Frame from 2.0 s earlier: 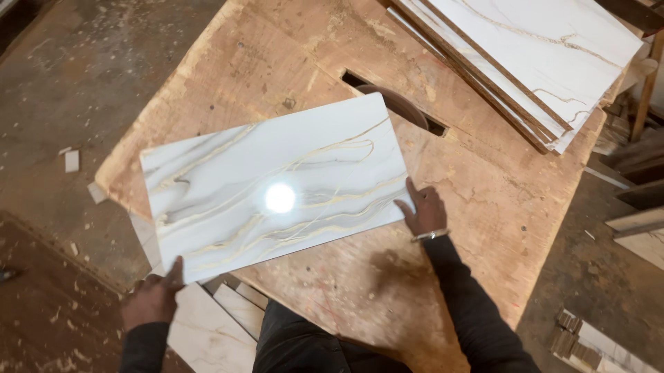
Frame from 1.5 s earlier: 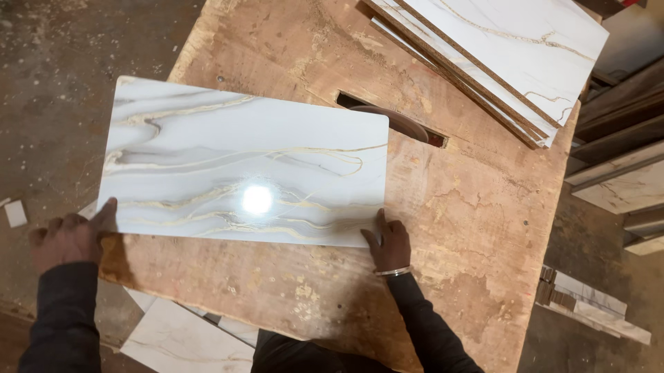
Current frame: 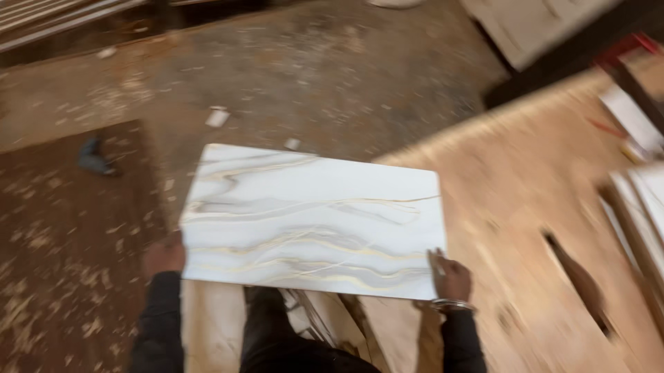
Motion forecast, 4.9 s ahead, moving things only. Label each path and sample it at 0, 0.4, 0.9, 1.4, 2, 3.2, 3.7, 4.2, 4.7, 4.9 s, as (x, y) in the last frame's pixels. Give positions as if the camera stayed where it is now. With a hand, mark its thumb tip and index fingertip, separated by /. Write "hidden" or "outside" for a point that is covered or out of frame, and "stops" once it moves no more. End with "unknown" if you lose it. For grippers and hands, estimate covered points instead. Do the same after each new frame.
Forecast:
white marble-look panel with wavy gold and grey bands: (313, 220) (221, 110) outside outside outside outside hidden hidden hidden hidden
white marble-look panel with a single gold vein: (649, 207) (649, 207) (649, 207) (649, 207) (649, 207) (649, 207) (649, 207) (649, 207) outside outside
left hand: (182, 215)/(172, 245) (108, 158)/(117, 193) (102, 39)/(108, 72) outside/(117, 6) outside outside (483, 45)/(481, 55) (614, 124)/(605, 133) outside (659, 224)/(628, 213)
right hand: (432, 253)/(433, 249) (367, 133)/(375, 141) (322, 25)/(330, 40) outside outside outside (488, 68)/(485, 73) (587, 145)/(583, 156) (623, 195)/(663, 233) (599, 195)/(638, 229)

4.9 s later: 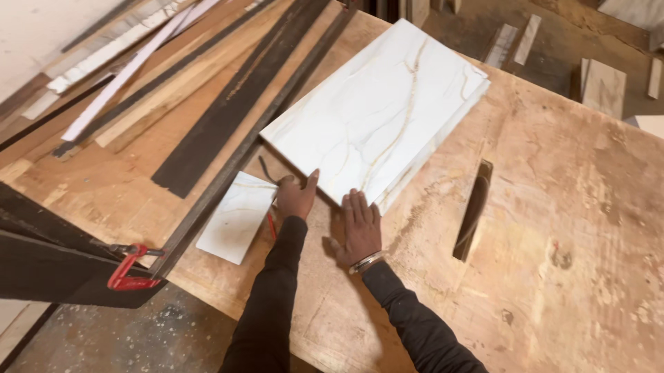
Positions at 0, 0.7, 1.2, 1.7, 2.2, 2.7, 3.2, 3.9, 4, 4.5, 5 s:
white marble-look panel with a single gold vein: (373, 112) (331, 204) (397, 287) (475, 333) (484, 304) (486, 287) (480, 265) (487, 207) (492, 192) (482, 195) (483, 219)
left hand: (320, 173)/(298, 185) (303, 330)/(304, 317) outside outside outside outside outside (590, 322)/(546, 300) (589, 308)/(548, 283) (562, 300)/(523, 270) (540, 326)/(506, 281)
right hand: (326, 238)/(349, 195) (372, 279)/(358, 266) outside outside outside outside (651, 248)/(655, 212) (648, 202)/(655, 181) (651, 200)/(655, 177) (645, 208)/(659, 187) (647, 240)/(663, 232)

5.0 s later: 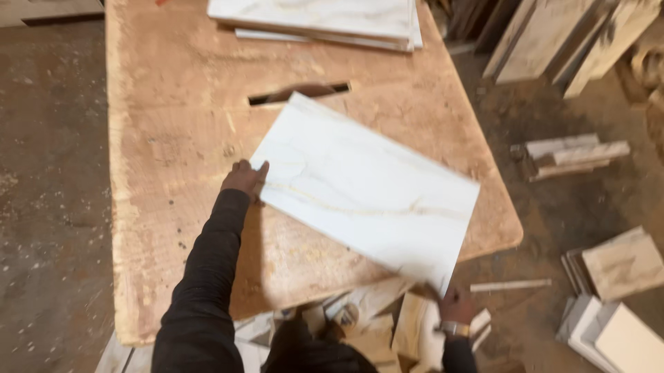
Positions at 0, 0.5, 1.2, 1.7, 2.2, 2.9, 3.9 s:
white marble-look panel with a single gold vein: (363, 191) (317, 215) (352, 201) (384, 151) (393, 141) (366, 187) (298, 218)
left hand: (264, 207)/(274, 156) (221, 157)/(242, 133) (255, 206)/(264, 155) (314, 212)/(292, 170) (327, 207)/(302, 167) (265, 185)/(265, 154) (214, 140)/(232, 116)
right hand: (426, 277)/(449, 288) (332, 330)/(340, 347) (412, 287)/(430, 308) (470, 175)/(492, 190) (475, 157)/(494, 164) (432, 266)/(451, 280) (301, 326)/(301, 335)

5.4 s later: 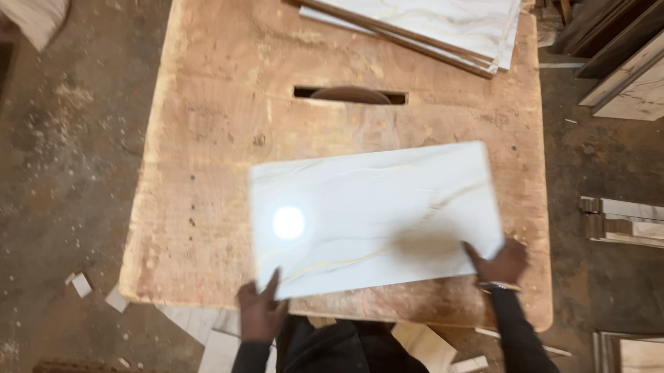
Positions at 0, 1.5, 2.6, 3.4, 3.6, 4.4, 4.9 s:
white marble-look panel with a single gold vein: (373, 219) (284, 234) (258, 197) (228, 169) (242, 190) (342, 220) (328, 221)
left hand: (288, 303)/(276, 270) (289, 350)/(252, 329) (193, 305)/(174, 274) (156, 252)/(129, 214) (184, 287)/(154, 257) (381, 350)/(346, 322) (340, 360)/(308, 335)
right hand: (458, 238)/(507, 237) (366, 174)/(372, 144) (359, 189)/(369, 159) (329, 197)/(344, 163) (348, 192)/(355, 160) (408, 125)/(389, 111) (409, 143)/(398, 126)

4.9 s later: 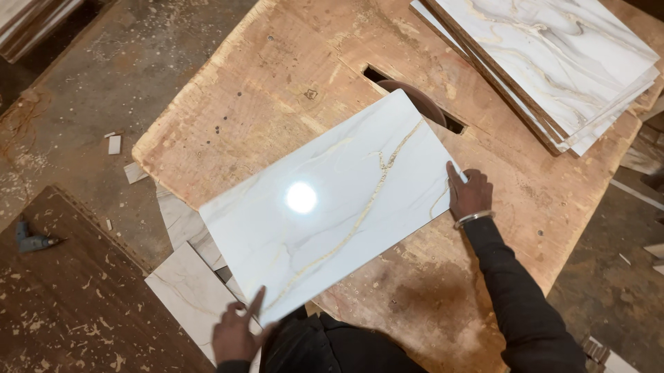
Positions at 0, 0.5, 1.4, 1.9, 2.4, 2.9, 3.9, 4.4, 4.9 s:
white marble-look panel with a single gold vein: (334, 203) (296, 165) (289, 108) (283, 130) (308, 178) (339, 202) (241, 206) (159, 183) (95, 137)
left hand: (274, 326)/(262, 288) (185, 227)/(188, 191) (168, 107)/(183, 68) (170, 155)/(178, 113) (224, 276)/(216, 238) (300, 343)/(295, 306) (119, 279)/(140, 292) (14, 267)/(38, 281) outside
right hand: (447, 177)/(446, 157) (403, 198)/(408, 179) (354, 185)/(368, 166) (369, 184)/(380, 167) (424, 179)/(418, 164) (450, 150)/(443, 139) (337, 171)/(354, 170) (226, 126)/(246, 130) (139, 55)/(169, 62)

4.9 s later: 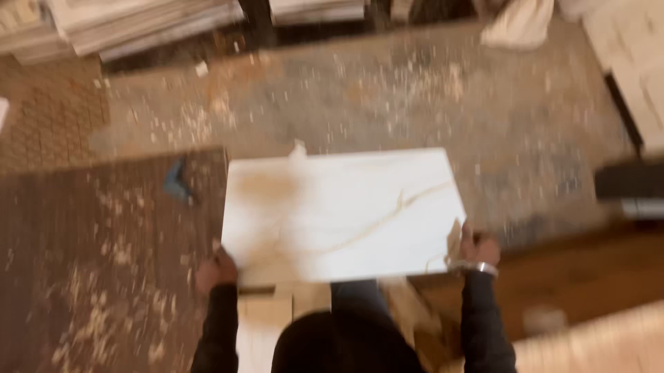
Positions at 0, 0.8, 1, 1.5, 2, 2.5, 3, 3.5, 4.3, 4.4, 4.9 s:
white marble-look panel with a single gold vein: (342, 216) (332, 44) (330, 19) (320, 1) outside outside outside hidden hidden hidden hidden
left hand: (219, 238)/(226, 264) (229, 28)/(238, 62) outside/(241, 28) outside/(257, 2) outside outside outside outside/(640, 180) outside outside outside
right hand: (463, 217)/(475, 235) (426, 9)/(435, 29) outside outside outside outside (506, 4)/(498, 9) outside/(653, 218) outside outside outside

